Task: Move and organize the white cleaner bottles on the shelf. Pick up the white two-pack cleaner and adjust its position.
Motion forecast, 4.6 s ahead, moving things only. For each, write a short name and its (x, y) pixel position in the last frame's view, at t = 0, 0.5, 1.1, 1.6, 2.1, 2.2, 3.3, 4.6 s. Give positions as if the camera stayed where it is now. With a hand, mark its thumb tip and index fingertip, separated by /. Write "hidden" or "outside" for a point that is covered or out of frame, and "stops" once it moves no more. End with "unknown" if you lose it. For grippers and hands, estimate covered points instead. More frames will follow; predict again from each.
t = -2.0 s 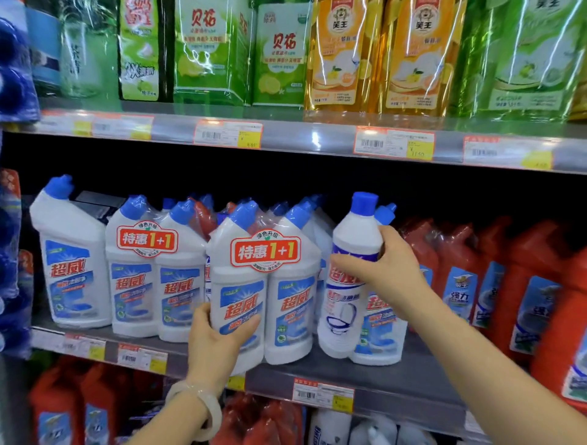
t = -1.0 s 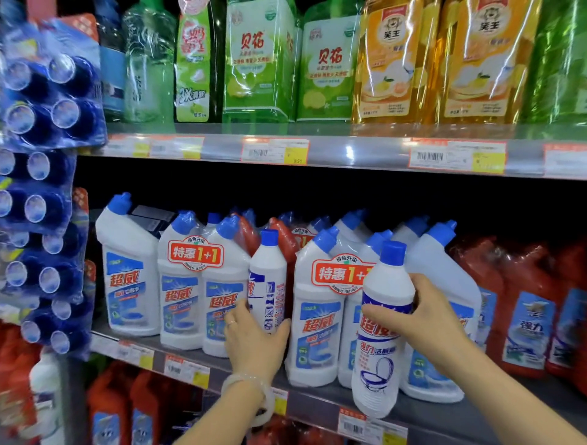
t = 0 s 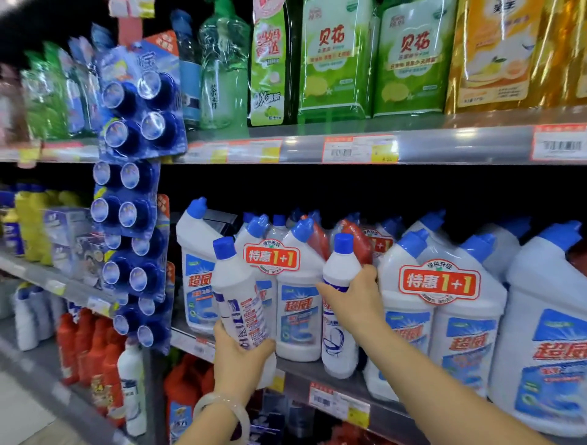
slim white bottle with blue cap: (341, 307) (342, 306) (345, 295) stops
slim white bottle with blue cap: (242, 310) (267, 312) (201, 316) (208, 297) (205, 280) (214, 282) (260, 283) (260, 283)
white cleaner two-pack: (280, 286) (280, 286) (279, 288) (279, 288) (289, 250) (299, 250) (306, 276) (213, 270)
large white angled-neck bottle: (200, 271) (200, 271) (200, 271) (200, 271) (200, 271) (200, 271) (204, 269) (98, 321)
left hand: (275, 338)/(242, 311) (294, 350)/(263, 324) (230, 349)/(203, 330) (231, 328)/(205, 306) (233, 311)/(213, 291) (240, 316)/(224, 291) (220, 282)/(180, 272) (131, 330)/(108, 309)
right hand: (319, 280)/(348, 266) (326, 297)/(355, 284) (278, 259)/(299, 219) (273, 253)/(304, 228) (289, 203)/(320, 187) (298, 199)/(325, 183) (300, 217)/(325, 203) (203, 215)/(230, 205)

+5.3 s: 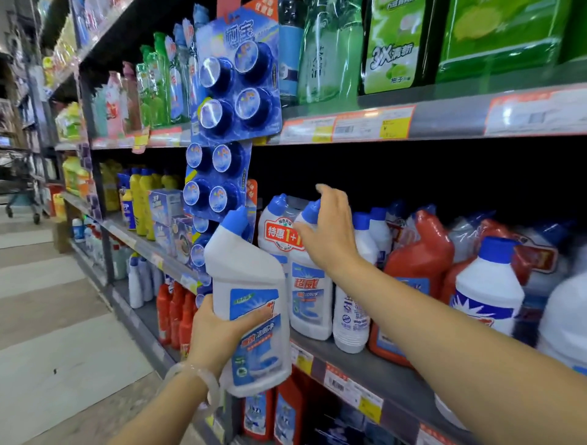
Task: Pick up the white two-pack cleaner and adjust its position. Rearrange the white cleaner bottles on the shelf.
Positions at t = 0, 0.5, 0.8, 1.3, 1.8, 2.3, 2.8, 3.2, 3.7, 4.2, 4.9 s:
white cleaner two-pack: (567, 330) (567, 330) (567, 330) (567, 330) (567, 330) (567, 330) outside outside outside outside outside
large white angled-neck bottle: (249, 305) (420, 309) outside hidden outside outside outside outside outside outside outside
left hand: (272, 314)/(257, 296) (453, 348)/(439, 308) outside unknown
right hand: (295, 220)/(316, 184) (425, 351)/(448, 292) outside unknown

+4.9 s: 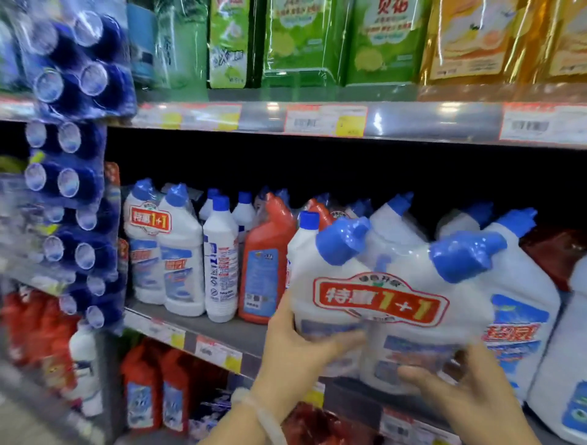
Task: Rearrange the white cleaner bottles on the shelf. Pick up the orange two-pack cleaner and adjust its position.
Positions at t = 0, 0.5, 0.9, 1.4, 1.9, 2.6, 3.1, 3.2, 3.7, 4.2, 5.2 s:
slim white bottle with blue cap: (301, 257) (302, 285) (344, 295) (367, 292) stops
white cleaner two-pack: (390, 312) (181, 276) (233, 271) (228, 275) (191, 279) (232, 273) (297, 272) (294, 271) (285, 271) stops
orange cleaner two-pack: (280, 257) (280, 257) (280, 257) (299, 262) (287, 274) (363, 299) (470, 346) (485, 342) (492, 348) (415, 334) outside
left hand: (367, 348)/(334, 299) (171, 288)/(164, 266) (220, 279)/(211, 261) (222, 286)/(209, 265) (179, 286)/(165, 273) (215, 277)/(209, 267) (288, 271)/(280, 263) (289, 270)/(282, 263) (451, 366)/(457, 334) outside/(468, 380) (575, 364)/(533, 315)
right hand: (388, 374)/(415, 324) (275, 308)/(312, 274) (316, 313)/(344, 286) (293, 238)/(324, 195) (269, 280)/(292, 273) (350, 322)/(368, 302) (479, 408)/(477, 337) (514, 420)/(490, 337) (506, 380)/(513, 354) (474, 370)/(470, 347) outside

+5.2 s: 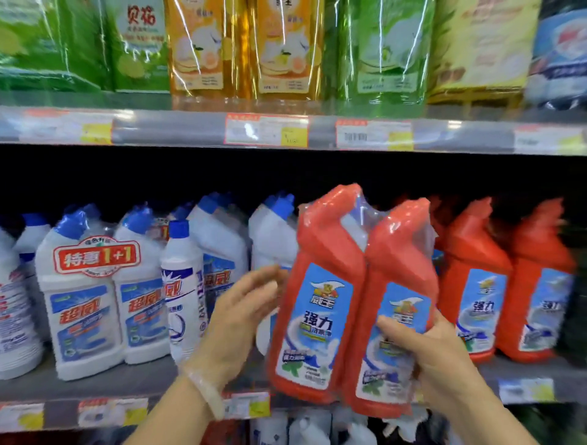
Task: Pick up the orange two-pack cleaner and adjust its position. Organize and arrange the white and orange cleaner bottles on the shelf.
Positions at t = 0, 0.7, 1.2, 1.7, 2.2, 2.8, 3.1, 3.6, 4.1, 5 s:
large white angled-neck bottle: (351, 274) (351, 274) (343, 278) (325, 290) (303, 293) (300, 301) (300, 301) (297, 285) stops
large white angled-neck bottle: (273, 261) (264, 282) (240, 278) stops
orange cleaner two-pack: (356, 301) (440, 309) (428, 299) (460, 310) (394, 296) (371, 284) (371, 284) (367, 280) (370, 277) (386, 287)
left hand: (293, 306)/(285, 276) (281, 311)/(257, 282) (359, 297)/(326, 265) (335, 315)/(313, 291) (313, 322)/(282, 278) (354, 244)/(339, 193) (344, 245)/(339, 201) (325, 344)/(307, 272) (309, 362)/(275, 292) (307, 362)/(272, 299)
right hand: (383, 344)/(375, 304) (465, 352)/(460, 307) (442, 329)/(452, 295) (485, 346)/(481, 303) (403, 317)/(425, 296) (377, 310)/(396, 289) (377, 327)/(403, 300) (363, 322)/(423, 291) (368, 221)/(408, 203) (389, 261)/(429, 207)

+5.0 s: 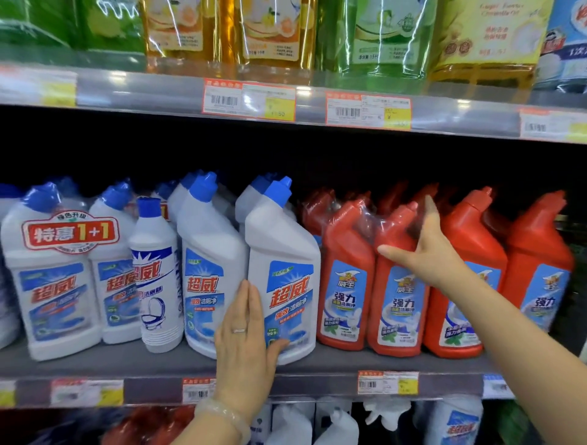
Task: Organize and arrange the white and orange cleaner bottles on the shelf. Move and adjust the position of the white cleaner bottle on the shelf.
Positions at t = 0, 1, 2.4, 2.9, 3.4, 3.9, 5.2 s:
slim white bottle with blue cap: (156, 275) (156, 275) (156, 275) (156, 275) (156, 275) (156, 275) (156, 290)
white cleaner two-pack: (72, 271) (72, 271) (72, 271) (72, 271) (72, 271) (72, 271) (112, 258)
large white angled-neck bottle: (283, 273) (263, 269) (257, 265) (258, 266) (259, 267) (259, 272) (257, 275)
large white angled-neck bottle: (211, 268) (185, 263) (183, 262) (183, 263) (184, 265) (182, 270) (179, 271)
left hand: (288, 351)/(253, 284) (228, 315)/(173, 269) (239, 329)/(190, 300) (224, 303)/(144, 292) (223, 319)/(154, 285) (215, 331)/(144, 297) (85, 297)/(87, 268)
right hand: (378, 250)/(424, 195) (234, 322)/(295, 274) (261, 340)/(300, 287) (235, 317)/(272, 297) (244, 320)/(269, 292) (244, 331)/(270, 306) (69, 332)/(111, 294)

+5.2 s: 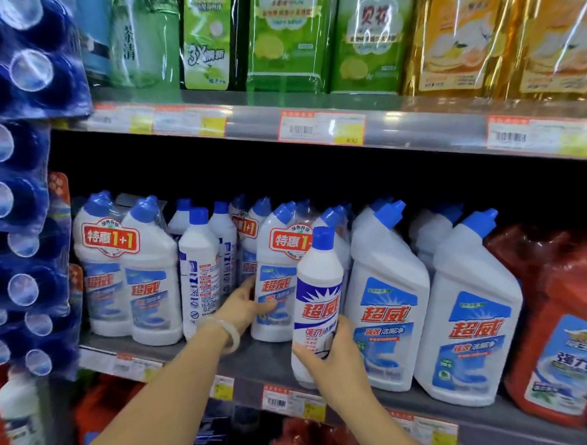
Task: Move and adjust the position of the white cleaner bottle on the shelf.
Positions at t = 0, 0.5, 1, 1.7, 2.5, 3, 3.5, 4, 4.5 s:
slim white bottle with blue cap: (317, 307) (316, 304) (318, 305) (304, 293) (196, 294) (199, 281) (204, 270) (205, 269) (191, 266)
white cleaner two-pack: (292, 273) (292, 271) (293, 266) (305, 267) stops
slim white bottle with blue cap: (199, 273) (199, 273) (199, 273) (199, 273) (209, 241) (219, 237) (240, 261) (241, 258) (228, 246)
left hand: (279, 308)/(274, 280) (286, 308)/(264, 272) (288, 304)/(282, 261) (282, 314)/(280, 300) (226, 325)/(201, 293) (225, 312)/(203, 282) (221, 305)/(197, 285) (216, 306)/(190, 299) (169, 312)/(155, 309)
right hand: (292, 343)/(320, 312) (291, 346)/(319, 314) (295, 341)/(322, 310) (280, 331)/(305, 304) (201, 294)/(211, 269) (209, 285)/(214, 264) (219, 303)/(238, 274) (196, 325)/(239, 273) (160, 275)/(184, 234)

